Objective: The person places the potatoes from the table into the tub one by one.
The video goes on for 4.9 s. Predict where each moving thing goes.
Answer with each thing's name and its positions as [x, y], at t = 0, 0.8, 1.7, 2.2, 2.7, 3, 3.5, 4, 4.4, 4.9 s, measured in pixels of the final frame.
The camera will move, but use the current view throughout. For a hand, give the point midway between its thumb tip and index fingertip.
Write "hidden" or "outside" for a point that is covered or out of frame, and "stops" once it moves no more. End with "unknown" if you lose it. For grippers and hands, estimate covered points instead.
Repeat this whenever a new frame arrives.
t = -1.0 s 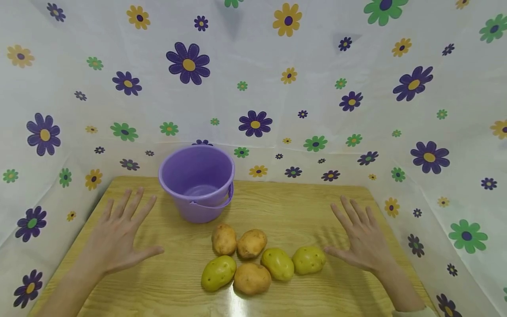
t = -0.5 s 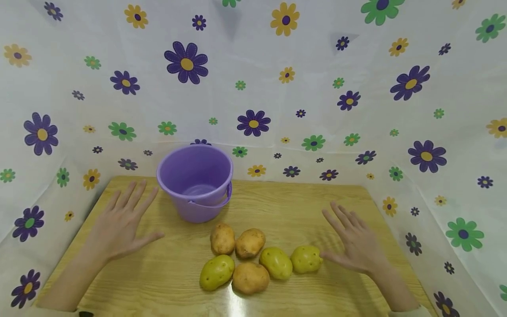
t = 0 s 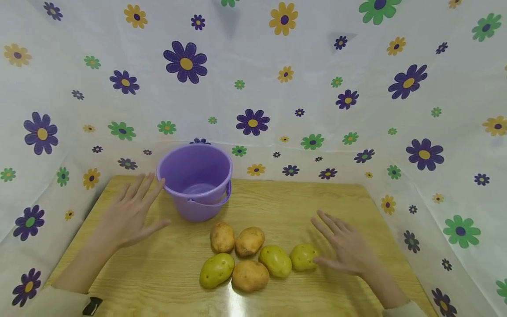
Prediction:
small yellow-green potato: [305, 257] [305, 257] [305, 257] [301, 258] [302, 258] [305, 256] [308, 248] [303, 240] [297, 234] [289, 228]
left hand: [172, 199] [179, 187] [184, 182] unknown
right hand: [311, 236] [300, 250] [294, 255] [293, 254] [294, 254] [298, 253] [301, 244] [297, 237] [289, 231] [282, 225]

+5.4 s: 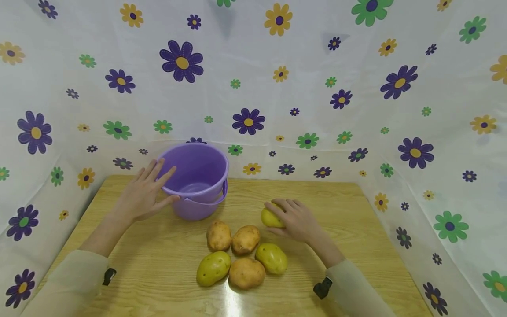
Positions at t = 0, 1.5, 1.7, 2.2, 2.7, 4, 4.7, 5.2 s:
small yellow-green potato: [273, 217] [245, 189] [240, 188] [232, 184] [220, 178] [201, 171] [186, 190] [186, 190]
right hand: [267, 215] [240, 189] [235, 188] [226, 183] [215, 178] [197, 170] [198, 169] [201, 169]

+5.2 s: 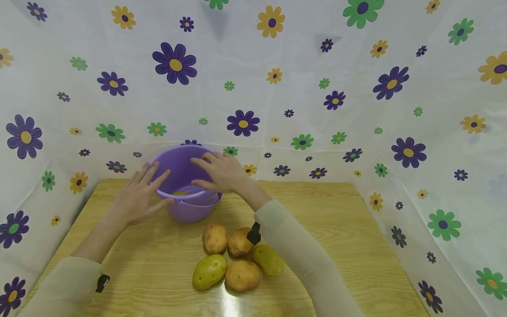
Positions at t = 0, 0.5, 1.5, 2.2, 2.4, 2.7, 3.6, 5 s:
right hand: [196, 171] [202, 172] [225, 191] [242, 213] [248, 219] [253, 232] [261, 258] [263, 259]

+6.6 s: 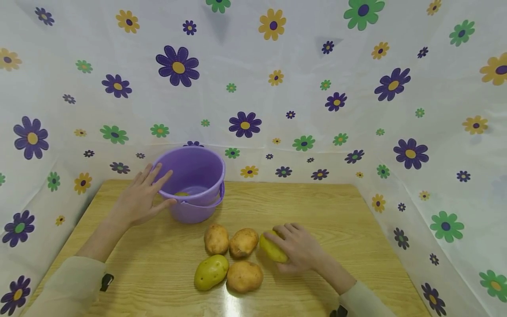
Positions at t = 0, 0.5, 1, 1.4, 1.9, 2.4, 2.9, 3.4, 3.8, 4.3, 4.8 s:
long yellow-green potato: [273, 247] [272, 238] [265, 230] [256, 224] [247, 219] [238, 210] [231, 200] [222, 191] [214, 185] [207, 176] [199, 170]
right hand: [270, 245] [269, 236] [260, 227] [252, 223] [244, 217] [235, 208] [229, 199] [220, 192] [213, 185] [206, 176] [198, 169]

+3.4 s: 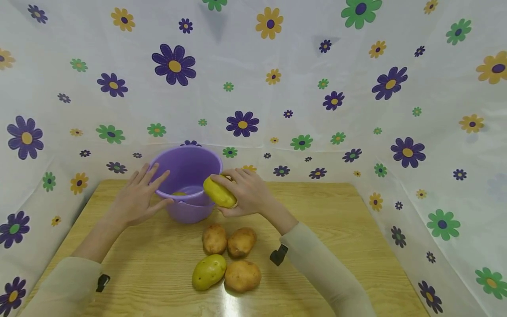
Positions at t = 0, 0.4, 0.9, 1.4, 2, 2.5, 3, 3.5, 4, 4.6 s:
long yellow-green potato: [219, 191] [212, 184] [205, 175] [197, 169] [193, 170] [192, 173] [193, 174] hidden hidden hidden
right hand: [218, 191] [210, 184] [203, 175] [195, 169] [192, 168] [191, 172] [192, 173] [191, 173] [193, 174] [198, 179]

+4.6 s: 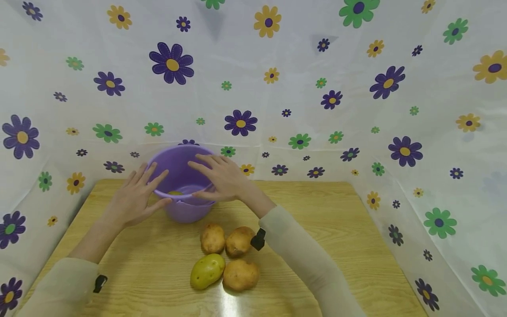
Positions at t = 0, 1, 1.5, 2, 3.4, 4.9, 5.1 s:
right hand: [196, 179] [211, 199] [221, 212] [227, 228] [234, 241] [239, 240] [239, 240]

